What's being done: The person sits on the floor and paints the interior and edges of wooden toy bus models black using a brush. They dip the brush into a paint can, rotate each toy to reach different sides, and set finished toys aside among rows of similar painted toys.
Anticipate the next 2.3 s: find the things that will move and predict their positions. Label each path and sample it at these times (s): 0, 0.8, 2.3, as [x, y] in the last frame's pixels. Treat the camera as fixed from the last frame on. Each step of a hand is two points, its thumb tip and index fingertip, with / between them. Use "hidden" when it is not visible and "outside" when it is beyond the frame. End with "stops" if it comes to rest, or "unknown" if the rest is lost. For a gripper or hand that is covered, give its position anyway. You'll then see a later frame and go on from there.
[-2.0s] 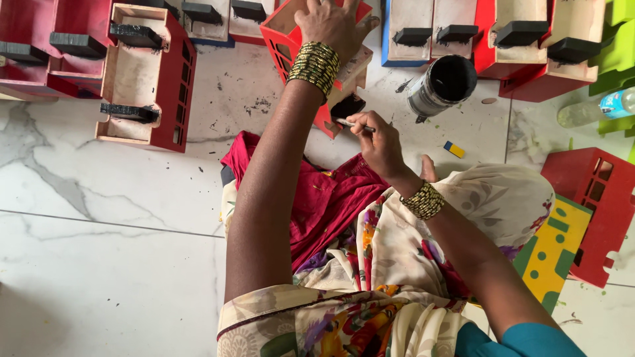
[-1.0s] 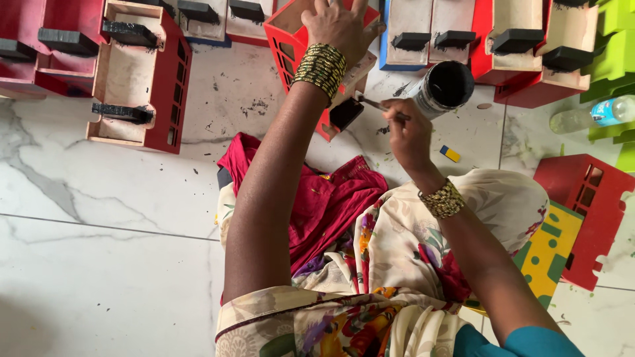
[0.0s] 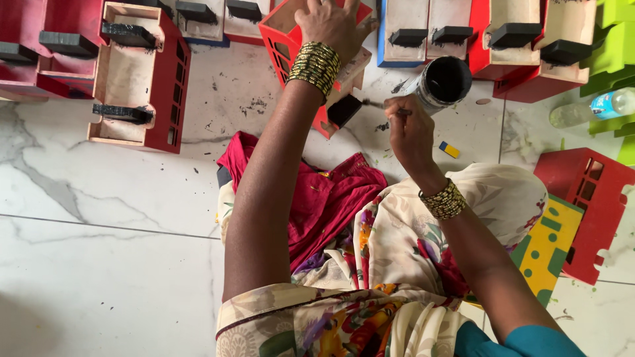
thin paintbrush: [385, 107] [364, 119] [380, 111]
right hand: [395, 109]/[393, 108] [370, 122]/[373, 124] [382, 110]/[383, 113]

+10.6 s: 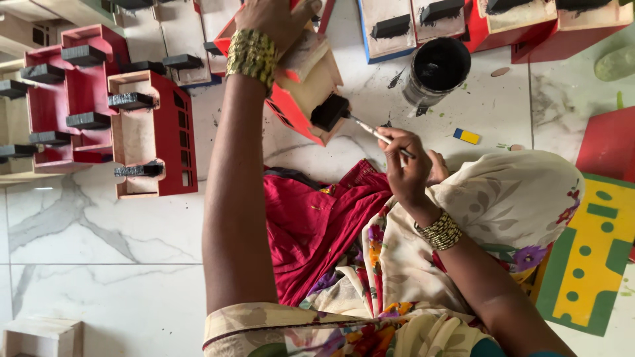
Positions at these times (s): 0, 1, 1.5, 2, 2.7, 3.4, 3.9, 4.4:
red wooden toy bus: hidden [296, 78] [294, 78] [278, 82] [279, 79] [287, 76] [286, 77] [279, 79]
thin paintbrush: [379, 136] [358, 110] [376, 126] [389, 115] [360, 124] [353, 126] [354, 126] [360, 124]
right hand: [386, 143]/[389, 144] [363, 112]/[365, 114] [383, 128]/[383, 131] [400, 115]/[408, 112] [370, 122]/[377, 121] [361, 127]/[368, 126] [360, 127]/[366, 126] [369, 126]/[376, 125]

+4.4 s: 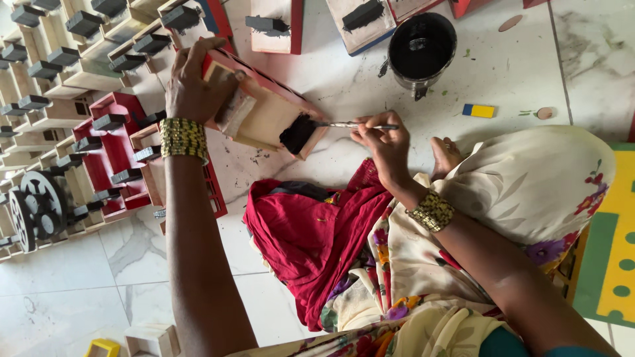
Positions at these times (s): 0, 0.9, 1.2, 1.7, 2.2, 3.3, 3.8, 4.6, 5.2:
red wooden toy bus: [262, 103] [234, 119] [239, 126] [269, 110] [279, 94] [276, 92] [257, 94] [282, 127] [301, 127]
thin paintbrush: [353, 125] [358, 133] [355, 135] [371, 116] [374, 110] [378, 112] [397, 68] [462, 26] [448, 42]
left hand: [240, 75]/[220, 41] [197, 105]/[177, 75] [201, 131]/[180, 102] [246, 76]/[221, 46] [278, 45]/[255, 19] [262, 39]/[238, 16] [216, 50]/[202, 23] [227, 168]/[229, 150] [246, 156]/[246, 143]
right hand: [363, 125]/[371, 123] [372, 135]/[381, 133] [371, 136]/[380, 137] [386, 117]/[398, 115] [384, 112]/[390, 109] [393, 109]/[396, 110] [426, 62]/[438, 57] [496, 26]/[516, 17] [484, 38]/[496, 32]

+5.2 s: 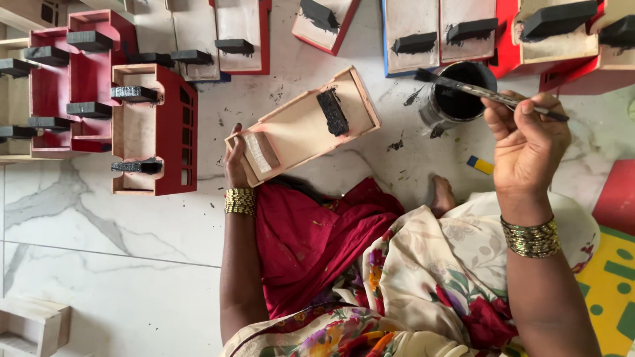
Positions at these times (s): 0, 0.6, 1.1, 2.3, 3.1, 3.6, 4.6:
red wooden toy bus: [303, 127] [334, 131] [342, 129] [345, 126] [307, 124] [294, 129] [293, 128]
thin paintbrush: [488, 95] [406, 111] [397, 119] [356, 155] [406, 121] [401, 126] [398, 130]
left hand: [237, 136]/[239, 123] [260, 124]/[269, 118] [270, 120]/[281, 119] [275, 114]/[287, 112] [237, 128]/[244, 122] [222, 132]/[235, 126] [220, 132]/[231, 126]
right hand: [522, 103]/[532, 101] [416, 114]/[419, 114] [408, 124]/[407, 126] [363, 185]/[358, 181] [418, 123]/[427, 122] [407, 131]/[414, 132] [402, 128]/[407, 131]

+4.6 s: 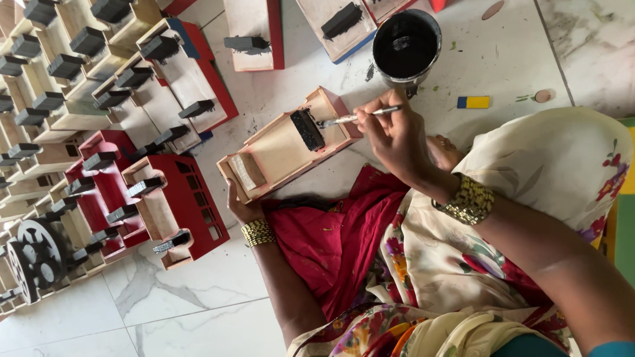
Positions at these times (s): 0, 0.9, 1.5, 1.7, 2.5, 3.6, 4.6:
red wooden toy bus: [288, 145] [292, 139] [305, 127] [310, 122] [313, 120] [317, 117] [317, 117]
thin paintbrush: [359, 116] [358, 107] [365, 127] [352, 88] [354, 154] [303, 118] [301, 139]
left hand: [227, 181]/[236, 170] [232, 175]/[240, 164] [247, 157]/[253, 146] [249, 151]/[254, 140] [253, 144]/[256, 134] [258, 140]/[263, 132] [258, 143]/[262, 133]
right hand: [361, 113]/[369, 112] [364, 102]/[372, 99] [375, 124]/[382, 120] [345, 86]/[352, 83] [363, 156]/[364, 160] [325, 121]/[315, 126] [311, 169]/[307, 169]

